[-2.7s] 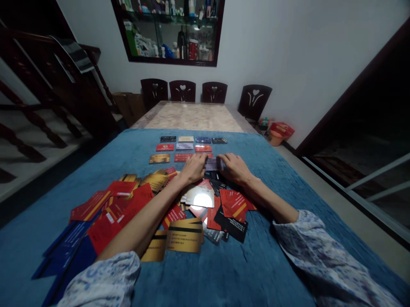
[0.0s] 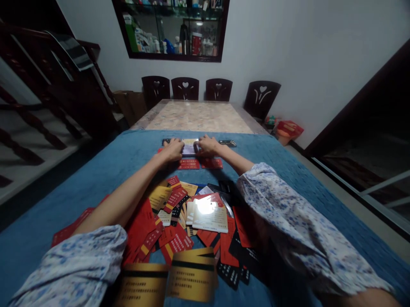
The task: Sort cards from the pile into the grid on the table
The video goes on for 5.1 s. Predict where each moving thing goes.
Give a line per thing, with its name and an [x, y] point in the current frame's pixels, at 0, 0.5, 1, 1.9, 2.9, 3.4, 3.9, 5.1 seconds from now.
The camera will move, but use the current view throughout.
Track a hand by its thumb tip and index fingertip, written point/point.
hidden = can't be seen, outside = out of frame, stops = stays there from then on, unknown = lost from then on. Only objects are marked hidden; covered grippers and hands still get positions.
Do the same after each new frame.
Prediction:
left hand: [179, 155]/[184, 150] [179, 156]/[184, 151] [179, 156]/[184, 153] [178, 158]/[185, 151] [173, 165]/[181, 157] [188, 178]/[196, 172] [228, 195]/[237, 190] [249, 202]/[258, 201]
right hand: [197, 155]/[196, 150] [197, 155]/[196, 150] [200, 156]/[196, 153] [200, 156]/[194, 148] [202, 161]/[198, 160] [222, 176]/[218, 175] [251, 187]/[246, 186] [264, 205]/[261, 200]

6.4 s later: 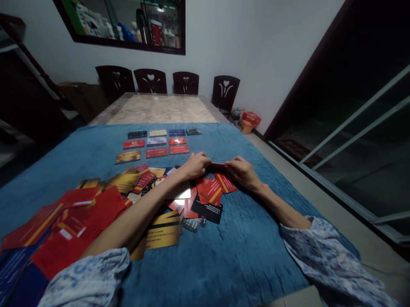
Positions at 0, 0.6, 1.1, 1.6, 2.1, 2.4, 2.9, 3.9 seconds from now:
red card with white text: [218, 165] [218, 163] [214, 163] [211, 161] [204, 156] [195, 152] [183, 149] [177, 148]
left hand: [202, 167]/[209, 170] [203, 164]/[212, 159] [202, 168]/[211, 159] [200, 167]/[206, 159] [193, 162]/[198, 156] [185, 158]/[189, 153] [172, 155]/[175, 153] [168, 155]/[171, 153]
right hand: [226, 166]/[221, 166] [225, 165]/[219, 160] [223, 167]/[217, 157] [218, 167]/[213, 154] [210, 162]/[206, 151] [202, 159]/[199, 149] [192, 154]/[190, 148] [186, 154]/[185, 149]

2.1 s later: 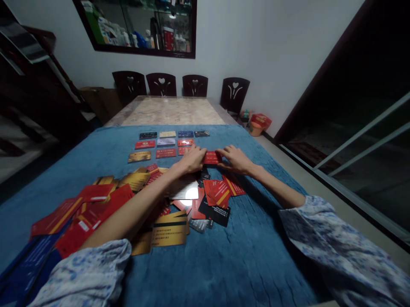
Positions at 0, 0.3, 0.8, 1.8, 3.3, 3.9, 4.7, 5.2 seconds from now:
red card with white text: [212, 158] [203, 153] [191, 149] [185, 149] [189, 148] stops
dark navy card: [204, 172] [204, 172] [204, 172] [204, 172] [204, 172] [204, 172] [204, 163] [204, 162]
left hand: [201, 163]/[206, 157] [193, 159]/[197, 154] [181, 156]/[184, 154] [177, 155]/[179, 154] [188, 160]/[189, 163] [198, 168]/[198, 165] [198, 160]/[194, 161] [196, 162]/[197, 159]
right hand: [218, 164]/[214, 152] [210, 160]/[207, 151] [200, 156]/[198, 149] [194, 155]/[193, 150] [204, 156]/[201, 152] [208, 162]/[205, 163] [211, 162]/[205, 158] [205, 173]/[204, 163]

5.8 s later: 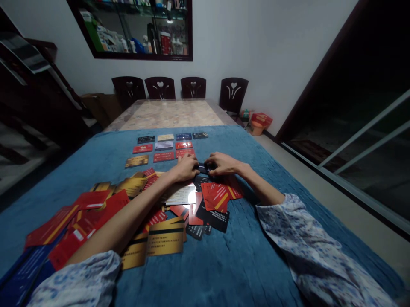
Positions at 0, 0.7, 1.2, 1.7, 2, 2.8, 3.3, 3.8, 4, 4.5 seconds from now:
dark navy card: [202, 167] [204, 165] [204, 160] [204, 158] [205, 158] [211, 153] [209, 158] [202, 159] stops
left hand: [197, 171]/[198, 171] [194, 163]/[198, 166] [193, 159]/[200, 159] [192, 160]/[200, 159] [193, 161]/[200, 156] [196, 159]/[201, 161] [199, 155]/[203, 155] [192, 160]/[197, 152] [190, 161]/[198, 153] [192, 165]/[198, 156]
right hand: [210, 173]/[204, 167] [214, 162]/[210, 165] [214, 160]/[214, 163] [215, 162]/[216, 163] [216, 163]/[212, 161] [213, 147]/[211, 147] [207, 154]/[204, 151] [210, 158]/[204, 153] [210, 156]/[204, 154] [210, 165]/[204, 154]

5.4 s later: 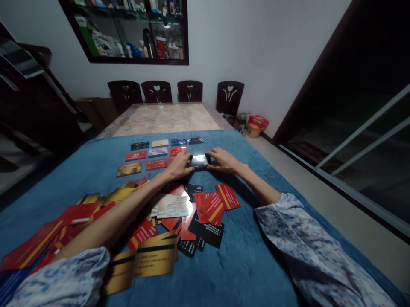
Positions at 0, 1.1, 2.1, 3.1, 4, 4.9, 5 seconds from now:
dark navy card: [200, 160] [196, 148] [197, 147] [195, 152] stops
left hand: [192, 168]/[193, 160] [191, 155]/[192, 150] [190, 155]/[191, 151] [182, 168]/[184, 161] [164, 215]/[170, 210] [166, 215]/[173, 202] [165, 214]/[172, 202]
right hand: [207, 168]/[204, 156] [203, 153]/[201, 148] [202, 153]/[201, 147] [199, 161]/[193, 156] [180, 214]/[178, 205] stops

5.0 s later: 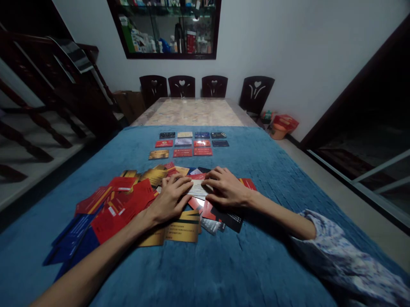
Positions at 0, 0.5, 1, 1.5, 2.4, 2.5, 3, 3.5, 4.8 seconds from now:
black and gold card with pale back: [197, 188] [200, 183] [199, 184] [199, 183] [198, 177] [199, 176] [197, 174] [201, 173] [214, 154]
left hand: [190, 194]/[195, 186] [191, 190]/[196, 188] [192, 189]/[190, 191] [192, 189]/[193, 191] [184, 180]/[196, 170] [184, 180]/[195, 170] [186, 177]/[192, 166] [189, 180]/[197, 164] [204, 160]/[208, 154]
right hand: [205, 197]/[201, 187] [207, 189]/[206, 188] [208, 189]/[208, 191] [208, 186]/[206, 187] [211, 177]/[203, 171] [211, 176]/[202, 170] [209, 182]/[202, 164] [210, 181]/[204, 164] [221, 160]/[218, 150]

